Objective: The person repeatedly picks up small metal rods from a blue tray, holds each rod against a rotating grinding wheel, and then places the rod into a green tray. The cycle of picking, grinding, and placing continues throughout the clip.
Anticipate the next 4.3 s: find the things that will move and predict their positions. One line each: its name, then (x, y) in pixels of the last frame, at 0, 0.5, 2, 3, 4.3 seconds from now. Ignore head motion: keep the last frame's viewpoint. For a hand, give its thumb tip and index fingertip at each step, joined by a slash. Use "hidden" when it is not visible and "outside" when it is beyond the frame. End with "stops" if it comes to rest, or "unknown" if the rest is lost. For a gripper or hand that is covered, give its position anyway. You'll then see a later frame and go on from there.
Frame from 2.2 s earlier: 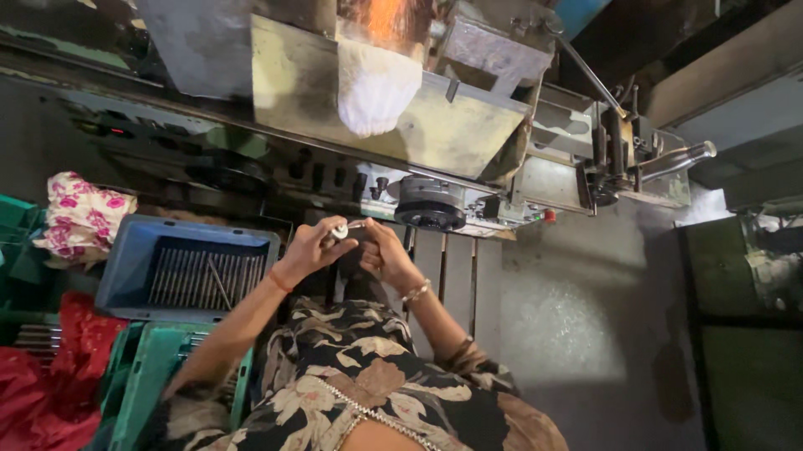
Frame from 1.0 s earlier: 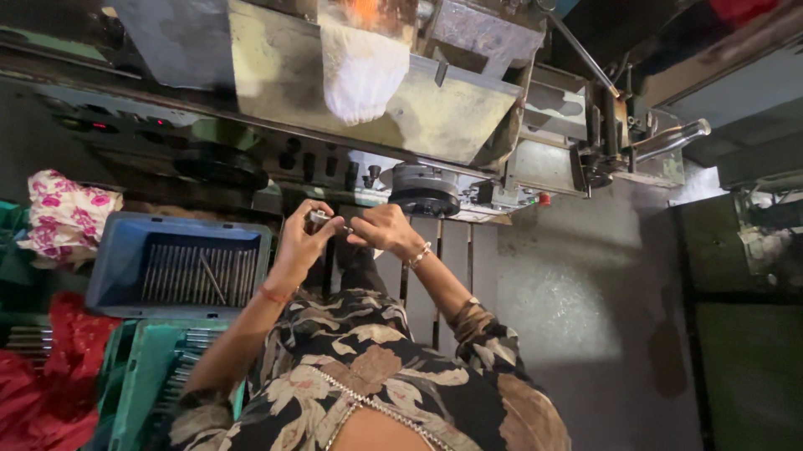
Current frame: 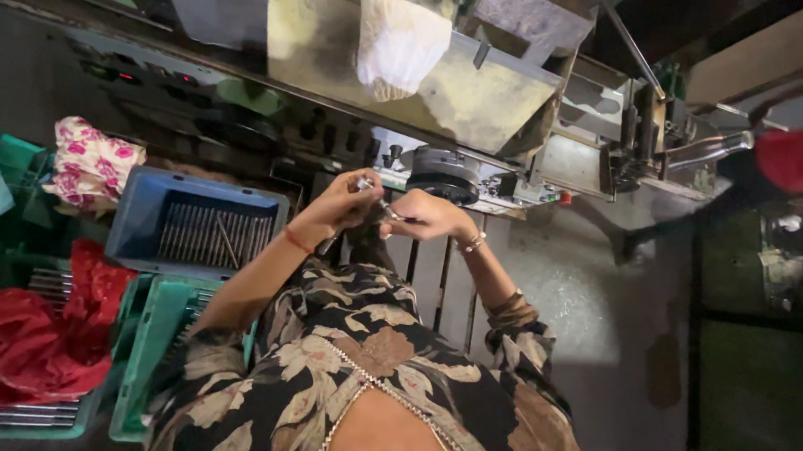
steel rod: (351, 200) (343, 211) outside outside outside
metal driving dog clamp: (374, 194) (376, 183) hidden outside hidden
left hand: (378, 193)/(375, 193) (385, 180)/(379, 181) outside outside outside
right hand: (387, 232)/(397, 229) (393, 211)/(391, 220) (660, 61)/(650, 88) (665, 60)/(657, 85) (557, 184)/(545, 190)

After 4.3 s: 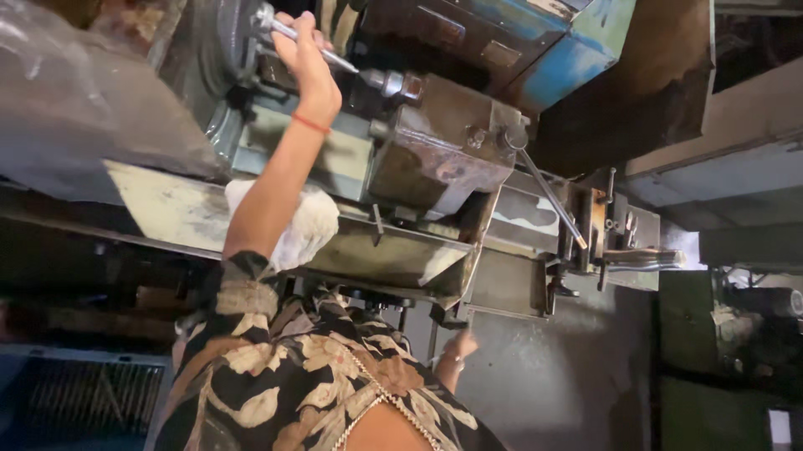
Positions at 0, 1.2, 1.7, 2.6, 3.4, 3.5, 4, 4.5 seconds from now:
steel rod: (301, 41) (95, 388) outside (153, 390) hidden hidden hidden hidden
steel rod: hidden hidden hidden hidden hidden hidden outside (174, 392)
metal driving dog clamp: (263, 19) (86, 377) (53, 431) (152, 362) (277, 360) (276, 361) (250, 365) (189, 376)
left hand: (306, 15)/(298, 29) (97, 353)/(100, 380) (62, 398)/(67, 424) (159, 371)/(164, 375) outside outside outside (187, 392)/(169, 360)
right hand: (489, 312)/(479, 314) (119, 359)/(117, 375) (84, 401)/(75, 401) (178, 364)/(179, 354) (291, 359)/(291, 353) (291, 365)/(291, 357) (270, 371)/(271, 361) (217, 386)/(213, 374)

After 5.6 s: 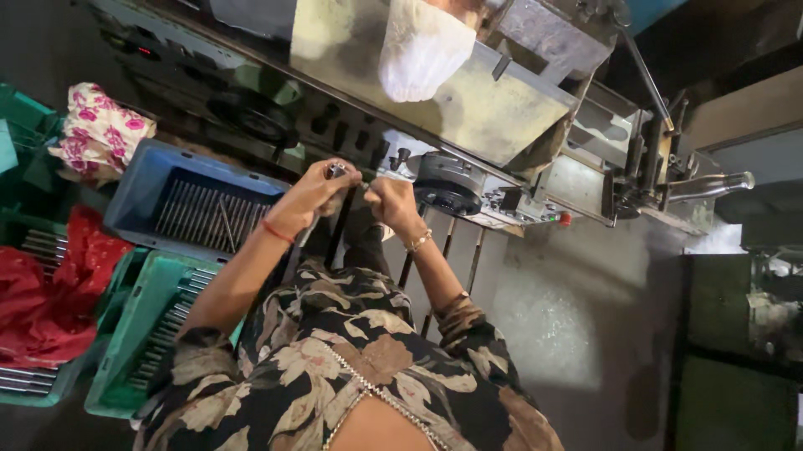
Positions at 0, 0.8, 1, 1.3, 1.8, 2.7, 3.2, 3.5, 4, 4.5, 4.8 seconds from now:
steel rod: (320, 210) (344, 194) (348, 188) (340, 197) (340, 206) (289, 189) (438, 42) outside outside outside outside
metal driving dog clamp: (346, 175) (364, 182) (368, 181) (364, 180) (361, 193) (277, 164) outside hidden hidden hidden hidden
tailstock lever: (645, 78) (645, 78) (645, 78) (645, 78) (645, 78) (645, 78) (645, 78) (640, 72) (629, 77) stops
left hand: (358, 176)/(352, 177) (379, 184)/(373, 181) (377, 178)/(370, 176) (377, 176)/(367, 177) (365, 191)/(360, 192) (271, 142)/(271, 159) outside outside outside outside outside
right hand: (365, 190)/(375, 188) (377, 217)/(382, 224) (381, 222)/(377, 229) (382, 211)/(378, 225) (371, 219)/(374, 232) (430, 154)/(426, 173) (607, 87)/(590, 93) (680, 70)/(681, 87) (668, 95)/(656, 118) (670, 99)/(658, 120) (666, 103)/(655, 125)

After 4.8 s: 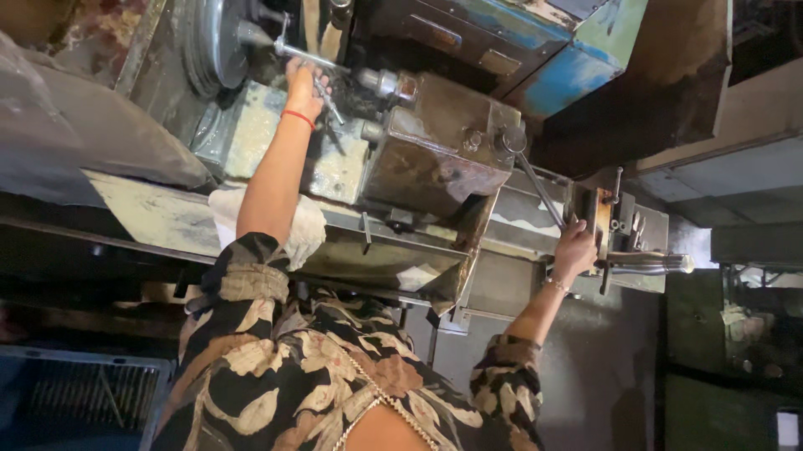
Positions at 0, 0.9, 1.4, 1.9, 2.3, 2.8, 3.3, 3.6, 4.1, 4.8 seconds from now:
steel rod: (311, 58) (335, 65) (303, 67) (301, 62) (302, 63) (292, 104) (177, 297) (95, 375) (193, 374) (230, 404)
steel rod: (326, 98) (345, 64) (317, 66) (316, 58) (318, 60) (315, 59) (315, 59) hidden hidden hidden
metal driving dog clamp: (282, 38) (298, 40) (268, 53) (265, 53) (263, 54) (266, 54) (159, 271) (123, 337) (209, 371) (221, 404)
metal driving dog clamp: hidden (317, 38) (287, 45) (280, 43) (278, 44) hidden hidden hidden hidden hidden
tailstock lever: (542, 192) (548, 185) (548, 185) (541, 191) (544, 192) (553, 206) stops
left hand: (314, 47)/(306, 38) (341, 40)/(320, 28) (312, 38)/(286, 29) (303, 29)/(281, 27) (300, 30)/(277, 29) (297, 71)/(292, 90) (183, 266)/(179, 273) (141, 343)/(106, 337) (220, 354)/(208, 376) (235, 382)/(239, 388)
right hand: (582, 215)/(576, 233) (596, 207)/(585, 219) (597, 206)/(588, 220) (579, 221)/(574, 233) (584, 223)/(585, 226) (472, 320)/(463, 321) (432, 322)/(424, 328) (285, 338)/(282, 347) (260, 363)/(249, 369) (255, 407)/(253, 390)

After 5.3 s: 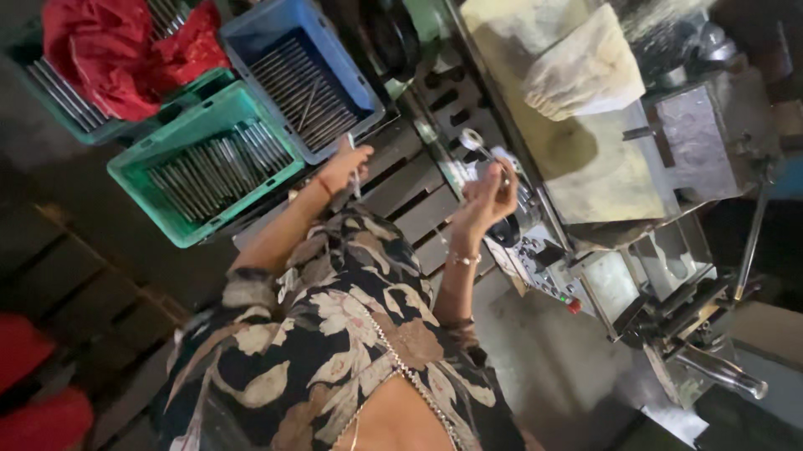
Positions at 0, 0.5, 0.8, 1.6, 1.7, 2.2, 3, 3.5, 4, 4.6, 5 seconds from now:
steel rod: (354, 165) (335, 135) hidden hidden hidden hidden hidden hidden hidden hidden hidden
steel rod: hidden hidden hidden hidden hidden hidden (463, 180) (492, 228) (514, 218) (487, 188) (529, 181)
metal driving dog clamp: (479, 145) (462, 211) (435, 191) (394, 175) (399, 171) (421, 182) (480, 184) (517, 231) (523, 223) (529, 188) (540, 190)
left hand: (376, 146)/(357, 132) (358, 131)/(355, 136) (315, 124)/(320, 132) (244, 145)/(237, 129) (247, 144)/(242, 129) (249, 151)/(247, 154) (469, 191)/(487, 171) (514, 235)/(522, 221) (527, 239)/(532, 223) (537, 196)/(529, 192) (552, 204)/(546, 188)
right hand: (494, 168)/(493, 161) (471, 229)/(472, 224) (448, 209)/(443, 203) (404, 191)/(406, 186) (408, 189)/(410, 183) (428, 198)/(429, 192) (493, 214)/(494, 206) (522, 255)/(528, 249) (538, 244)/(516, 247) (528, 215)/(538, 223) (537, 215)/(552, 222)

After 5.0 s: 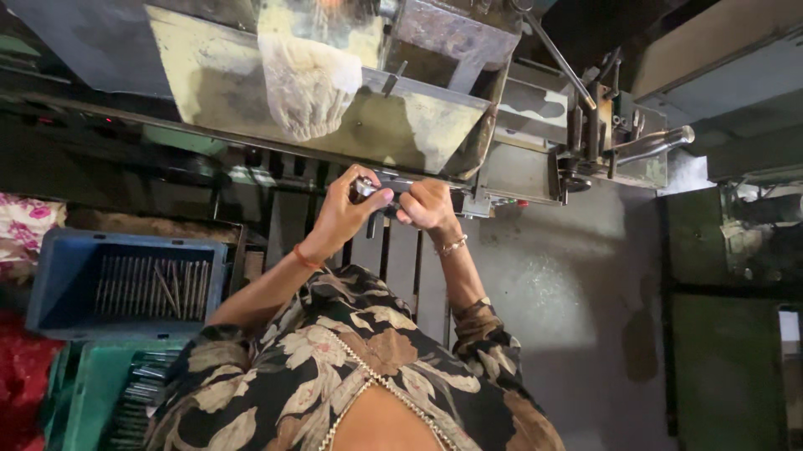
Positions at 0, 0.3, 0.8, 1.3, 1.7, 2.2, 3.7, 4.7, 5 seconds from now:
steel rod: (358, 197) (360, 191) (335, 197) (307, 197) (318, 156) outside outside outside outside
metal driving dog clamp: (374, 192) (377, 186) (362, 179) (336, 162) (347, 123) hidden outside outside outside
tailstock lever: (561, 65) (561, 65) (561, 65) (561, 65) (561, 65) (551, 43) (552, 45) (561, 48) (561, 48)
left hand: (390, 195)/(375, 187) (389, 190)/(379, 183) (368, 176)/(364, 179) (347, 162)/(338, 164) (358, 126)/(353, 128) outside outside outside outside
right hand: (392, 210)/(409, 201) (394, 204)/(404, 196) (370, 222)/(373, 222) (353, 197)/(364, 211) (358, 153)/(382, 161) (582, 49)/(590, 63) (597, 68)/(592, 86) (546, 162)/(539, 173) (467, 206)/(474, 204)

